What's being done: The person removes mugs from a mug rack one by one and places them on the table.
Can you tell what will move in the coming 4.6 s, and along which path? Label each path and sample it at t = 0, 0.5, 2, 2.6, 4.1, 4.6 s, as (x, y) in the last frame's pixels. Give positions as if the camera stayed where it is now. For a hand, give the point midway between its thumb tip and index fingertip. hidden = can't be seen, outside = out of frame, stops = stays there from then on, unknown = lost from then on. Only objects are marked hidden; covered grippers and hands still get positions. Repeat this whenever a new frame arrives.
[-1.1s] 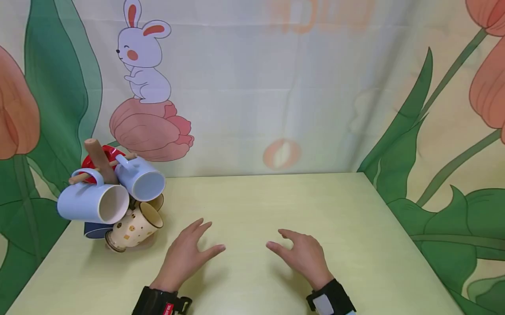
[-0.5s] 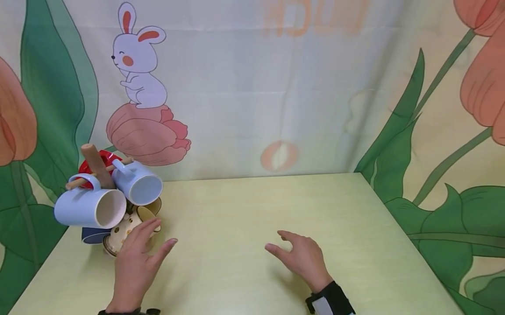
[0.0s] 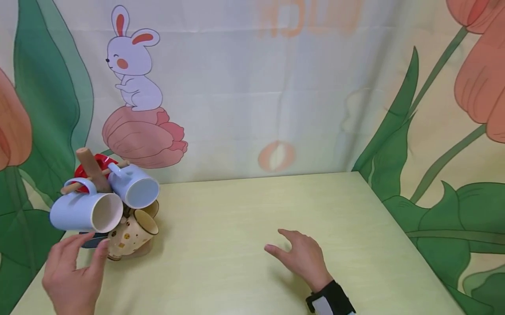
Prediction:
light blue mug: (87, 211) (87, 211) (95, 210) (84, 216) (202, 222) (238, 242)
left hand: (112, 226) (75, 228) (105, 212) (95, 217) (204, 215) (236, 230)
right hand: (265, 229) (266, 232) (271, 239) (270, 239) (271, 235) (269, 227)

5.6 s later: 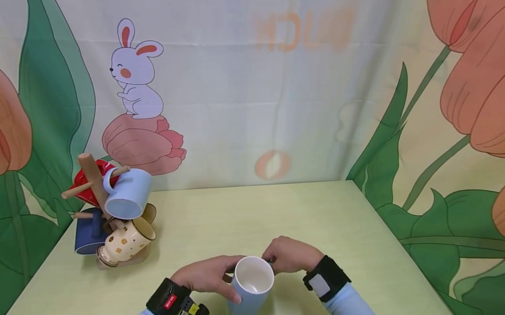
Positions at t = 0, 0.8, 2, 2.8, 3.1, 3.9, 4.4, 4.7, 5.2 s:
light blue mug: (251, 285) (262, 244) (322, 203) stops
left hand: (246, 266) (226, 235) (207, 244) (208, 248) unknown
right hand: (257, 261) (270, 240) (314, 207) (314, 209) (314, 210) (315, 216) (293, 218) (278, 233) (269, 241)

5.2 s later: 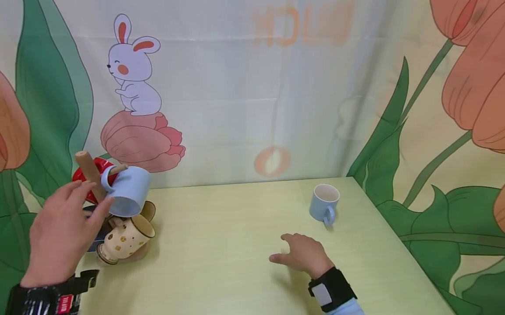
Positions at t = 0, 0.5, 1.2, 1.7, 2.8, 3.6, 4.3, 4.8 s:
wooden mug rack: (104, 200) (104, 200) (104, 202) (106, 204) (122, 202) stops
left hand: (115, 190) (91, 190) (92, 196) (96, 196) (119, 189) (88, 173) (94, 173) (94, 173)

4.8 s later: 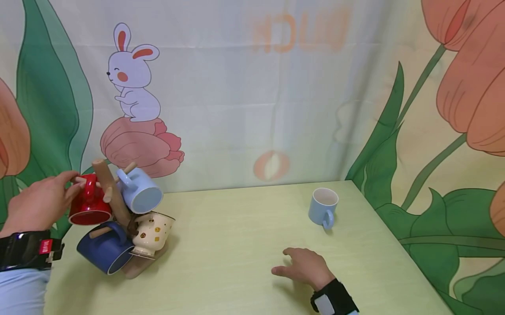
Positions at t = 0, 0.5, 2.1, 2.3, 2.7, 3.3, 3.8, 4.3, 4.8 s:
red mug: (90, 201) (90, 201) (86, 204) (81, 203) (71, 202) (27, 191) (36, 159) (131, 157) (177, 181)
left hand: (93, 179) (92, 180) (95, 192) unknown

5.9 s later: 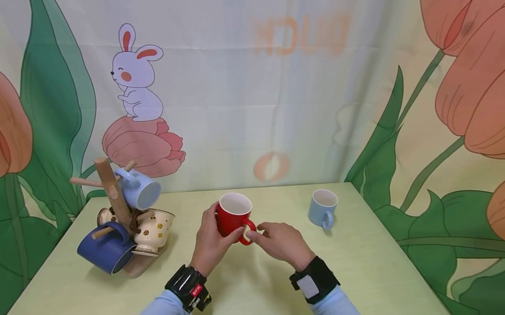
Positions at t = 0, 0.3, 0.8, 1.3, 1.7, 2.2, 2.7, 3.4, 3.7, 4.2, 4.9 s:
red mug: (234, 217) (243, 222) (245, 224) (247, 222) (259, 218) (271, 214) (285, 209) (296, 206) stops
left hand: (228, 209) (237, 215) (238, 217) (239, 217) (226, 216) (214, 231) (208, 245) (207, 250) stops
right hand: (247, 225) (247, 227) (248, 230) (250, 226) (260, 221) (271, 217) (282, 213) (290, 210) stops

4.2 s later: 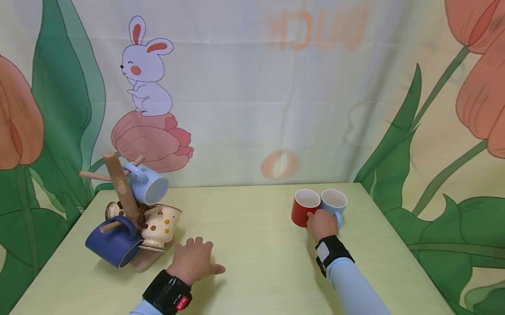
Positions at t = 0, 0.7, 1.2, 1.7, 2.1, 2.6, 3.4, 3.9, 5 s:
left hand: (216, 250) (214, 248) (209, 242) (196, 236) (165, 228) (111, 196) (111, 174) (112, 177) (114, 187)
right hand: (300, 211) (299, 211) (299, 217) (288, 219) (276, 225) (269, 236) (267, 241) stops

